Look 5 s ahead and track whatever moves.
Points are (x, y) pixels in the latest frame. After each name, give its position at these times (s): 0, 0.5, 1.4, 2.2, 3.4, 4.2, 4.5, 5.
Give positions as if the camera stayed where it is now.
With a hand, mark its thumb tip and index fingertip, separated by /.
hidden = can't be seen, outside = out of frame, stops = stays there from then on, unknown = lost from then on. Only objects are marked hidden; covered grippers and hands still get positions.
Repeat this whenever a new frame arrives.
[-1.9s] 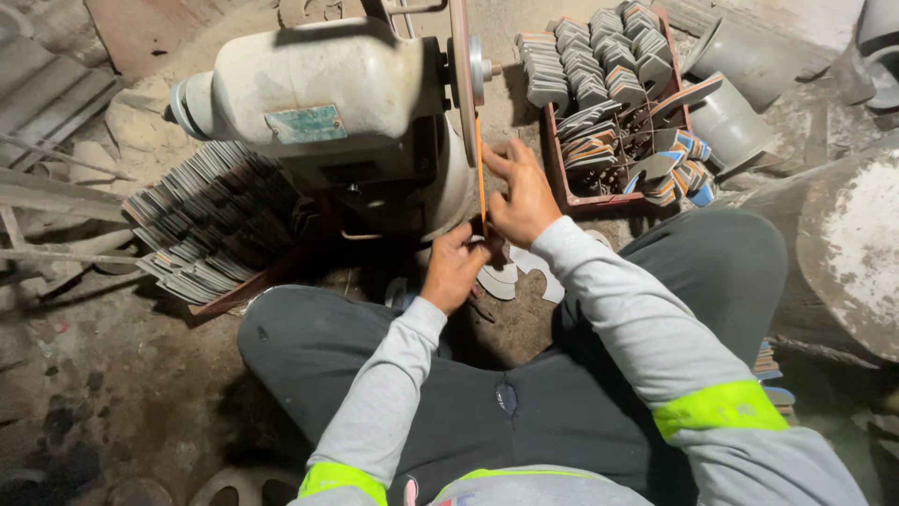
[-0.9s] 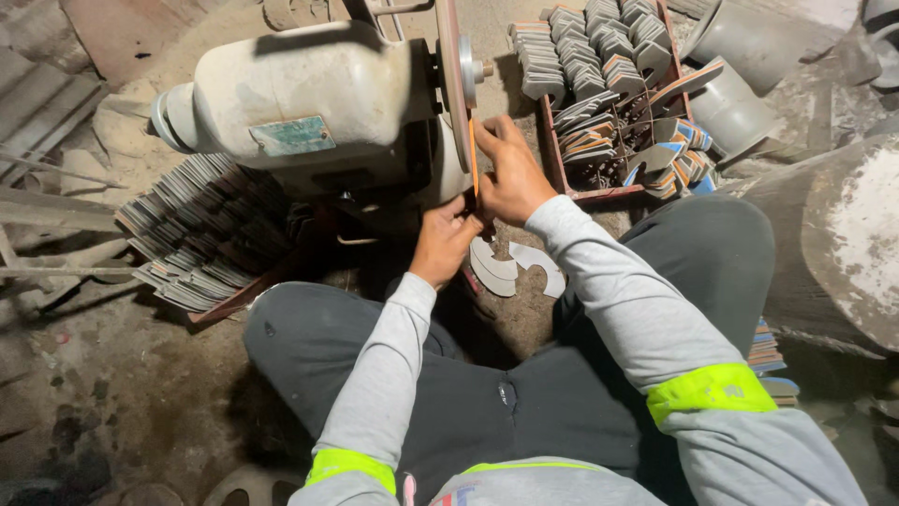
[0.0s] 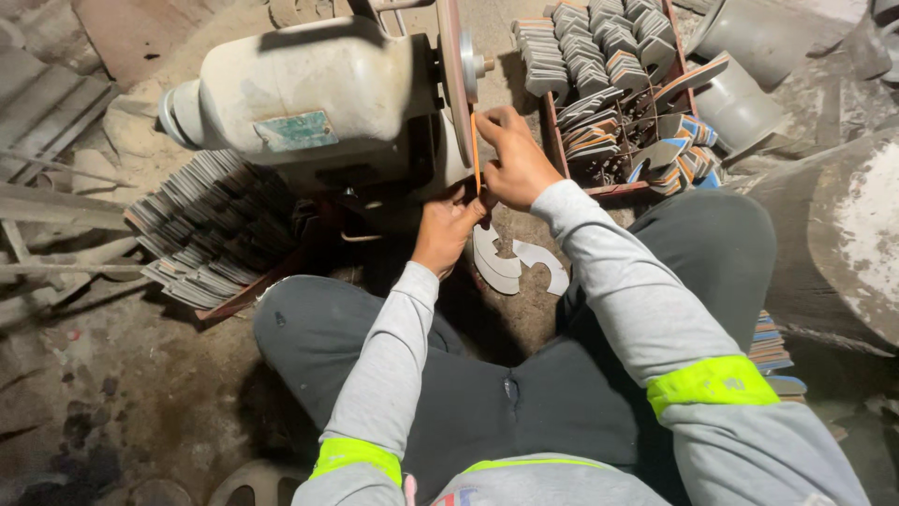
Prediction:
orange curved plastic piece: (476, 155) (495, 205) (474, 153) (507, 213) (486, 219) (479, 157) (479, 202) (493, 230)
left hand: (487, 202)/(490, 195) (506, 277)/(492, 245) (487, 186)/(492, 185) (506, 275)/(478, 212) (507, 265)/(491, 234) (499, 230)/(503, 204) (466, 257)/(442, 212) (470, 263)/(472, 202)
right hand: (493, 163)/(474, 116) (528, 234)/(494, 195) (491, 153)/(474, 111) (541, 219)/(533, 175) (526, 218)/(496, 184) (500, 179)/(482, 139) (548, 218)/(518, 194) (524, 222)/(505, 194)

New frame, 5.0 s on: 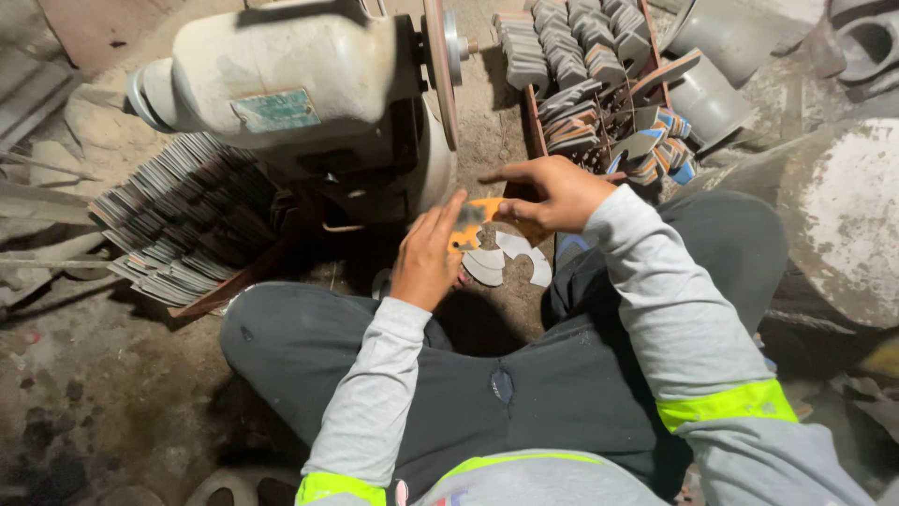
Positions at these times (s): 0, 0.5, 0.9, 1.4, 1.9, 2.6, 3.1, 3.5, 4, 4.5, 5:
orange curved plastic piece: (476, 216) (527, 227) (523, 234) (503, 246) (514, 261) (523, 264) (534, 267) stops
light grey curved plastic piece: (485, 257) (485, 257) (485, 257) (485, 257) (485, 257) (463, 233) (492, 218) (461, 142) (477, 182) (459, 138) (471, 180)
left hand: (454, 251)/(456, 188) (458, 249)/(431, 212) (455, 258)/(429, 221) (464, 271)/(443, 235) (475, 271)/(456, 235) (468, 262)/(447, 229) (495, 255)/(506, 248) (472, 184)/(477, 177) (487, 242)/(468, 202) (471, 191)/(474, 177) (482, 247)/(472, 213)
right hand: (507, 208)/(488, 181) (533, 232)/(538, 212) (491, 253)/(498, 223) (516, 229)/(523, 218) (519, 265)/(538, 239) (481, 215)/(481, 208) (505, 184)/(501, 159) (480, 145)/(460, 99) (513, 193)/(481, 156) (483, 145)/(460, 99) (504, 197)/(471, 151)

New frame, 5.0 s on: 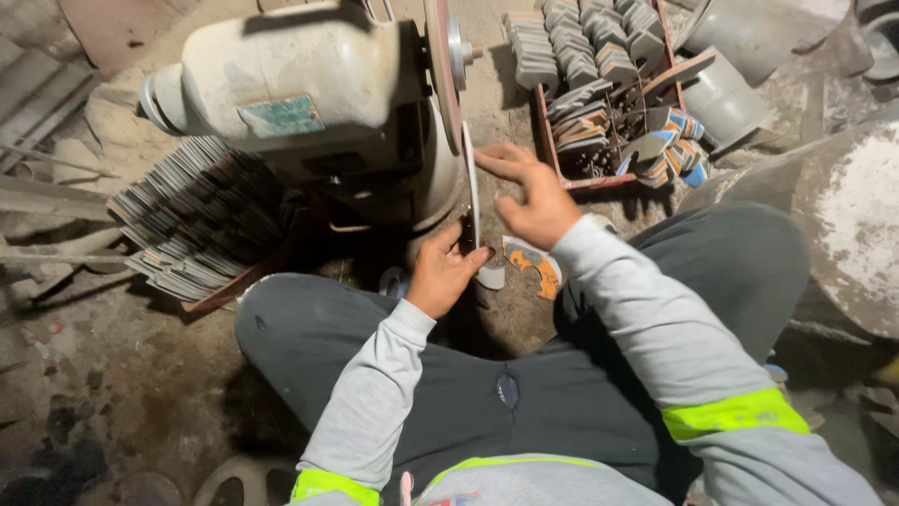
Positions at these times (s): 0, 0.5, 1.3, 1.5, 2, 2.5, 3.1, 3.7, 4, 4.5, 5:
light grey curved plastic piece: (472, 186) (464, 144) (497, 203) (505, 196) (465, 145) (463, 145) (467, 169) (476, 212) (465, 202) (460, 149) (474, 205)
left hand: (487, 249)/(478, 214) (475, 198)/(479, 183) (527, 272)/(509, 256) (511, 270)/(480, 221) (493, 217)/(483, 187) (489, 204)/(490, 185) (499, 237)/(490, 204) (501, 272)/(478, 225) (474, 258)/(441, 203) (488, 203)/(488, 180) (482, 261)/(451, 211)
right hand: (509, 200)/(476, 153) (488, 154)/(467, 106) (513, 248)/(498, 192) (546, 207)/(538, 167) (493, 163)/(473, 120) (487, 157)/(464, 116) (495, 182)/(476, 146) (513, 223)/(489, 188) (529, 213)/(498, 186) (490, 157)/(471, 120) (540, 215)/(511, 192)

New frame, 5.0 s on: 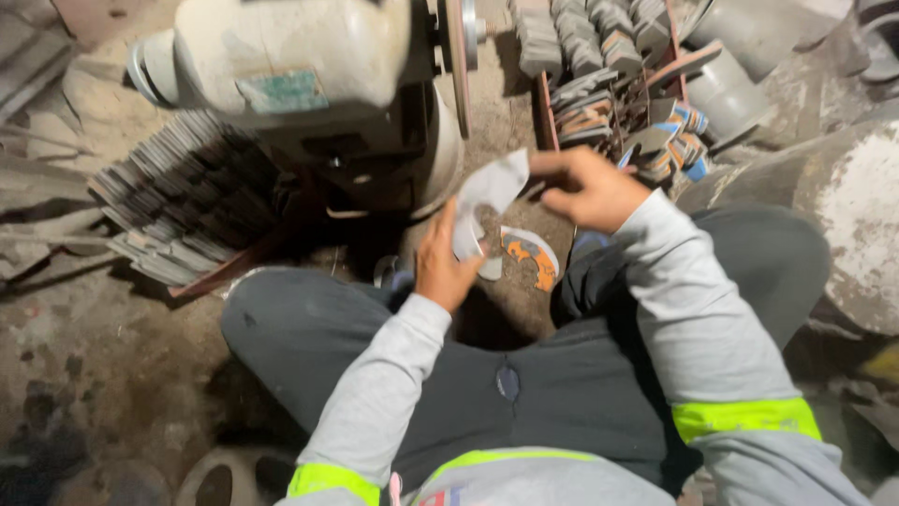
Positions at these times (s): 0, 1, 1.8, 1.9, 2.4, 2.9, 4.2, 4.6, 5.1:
orange curved plastic piece: (535, 260) (535, 260) (535, 260) (535, 260) (535, 260) hidden (445, 219) (441, 206) (415, 249)
white curved plastic piece: (535, 240) (535, 240) (535, 240) (535, 240) (526, 240) (519, 239) (430, 221) (431, 224) (433, 230)
light grey curved plastic piece: (486, 190) (485, 226) (474, 137) (475, 141) (477, 204) (516, 248) (446, 208) (439, 198) (427, 229)
left hand: (483, 250)/(453, 198) (474, 229)/(476, 219) (487, 182)/(492, 165) (492, 201)/(495, 179) (468, 227)/(451, 196) (498, 271)/(489, 237) (406, 190)/(423, 189) (407, 179)/(416, 160) (431, 229)/(417, 206)
right hand: (545, 205)/(516, 180) (517, 225)/(503, 190) (499, 129)/(474, 87) (506, 144)/(475, 100) (503, 219)/(506, 193) (524, 257)/(545, 235) (455, 244)/(463, 225) (454, 242)/(465, 210) (497, 220)/(490, 204)

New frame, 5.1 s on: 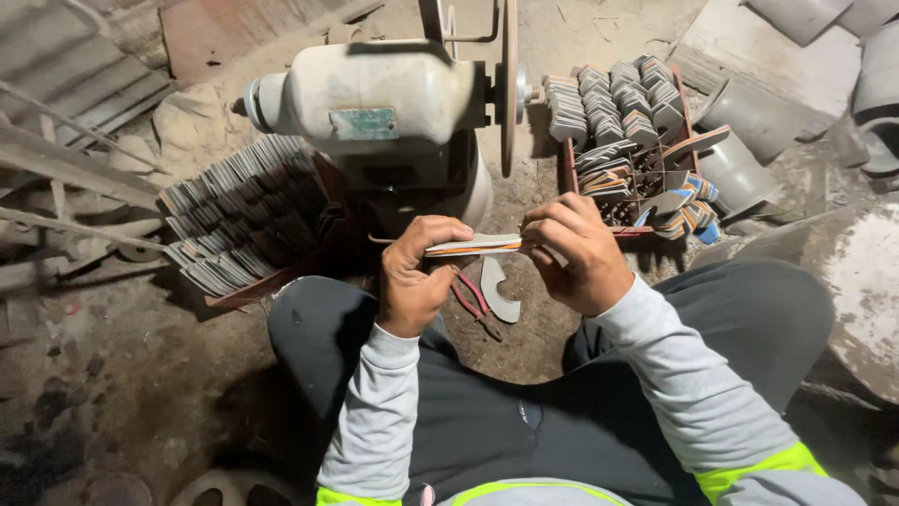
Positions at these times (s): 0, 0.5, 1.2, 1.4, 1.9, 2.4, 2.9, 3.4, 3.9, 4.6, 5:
orange curved plastic piece: (475, 250) (481, 263) (484, 312) (484, 319) (504, 282) (693, 141) (749, 146) (719, 144) (701, 147) stops
white curved plastic piece: (475, 254) (485, 267) (483, 322) (482, 328) hidden hidden hidden hidden hidden hidden hidden
light grey curved plastic piece: (480, 242) (486, 250) (480, 288) (480, 290) (505, 278) (688, 141) (692, 144) (695, 147) stops
grey curved plastic piece: (496, 291) (496, 291) (496, 291) (496, 291) (496, 291) (496, 291) (496, 291) (496, 291) (496, 291) (491, 271) (488, 260)
left hand: (474, 253)/(467, 229) (473, 269)/(473, 246) (519, 296)/(513, 256) (520, 300)/(515, 251) (471, 292)/(474, 282) (530, 274)/(525, 222) (508, 319)/(505, 292) (509, 324)/(502, 295) (505, 304)/(497, 276) (499, 315)/(487, 295) (507, 300)/(497, 285)
right hand: (531, 252)/(528, 236) (533, 248)/(532, 232) (503, 318)/(495, 285) (501, 320)/(494, 289) (530, 291)/(521, 263) (672, 180)/(695, 169) (717, 129)/(729, 152) (671, 140)/(686, 157) (505, 275)/(518, 269) (476, 293)/(491, 284) (477, 268)/(494, 261)

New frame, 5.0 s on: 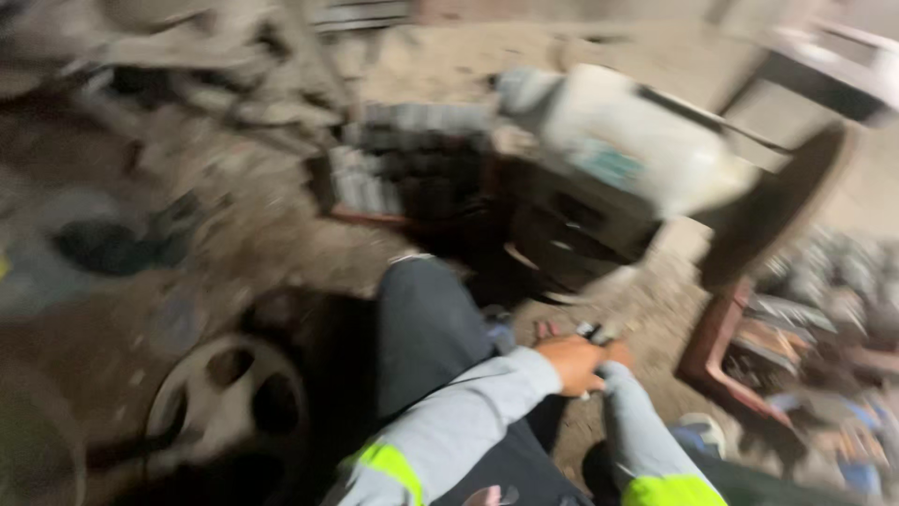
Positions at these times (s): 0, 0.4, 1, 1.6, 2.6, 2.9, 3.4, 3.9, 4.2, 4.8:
grey curved plastic piece: (597, 335) (627, 320) (692, 289) (676, 335) (687, 286) (677, 338) (688, 291) (687, 325) (705, 329) (695, 286)
left hand: (602, 390)/(598, 366) (638, 378)/(628, 332) (657, 331)/(663, 314) (626, 382)/(644, 356) (658, 329)/(660, 314) (619, 384)/(639, 347) (662, 336)/(675, 312) (636, 384)/(655, 355) (640, 380)/(655, 339) (680, 320)/(675, 322)
right hand: (580, 334)/(599, 337) (659, 314)/(683, 295) (694, 314)/(721, 266) (680, 369)/(690, 317) (694, 303)/(709, 261) (677, 373)/(676, 329) (697, 307)/(713, 264) (684, 367)/(687, 318) (700, 355)/(698, 314) (690, 300)/(707, 259)

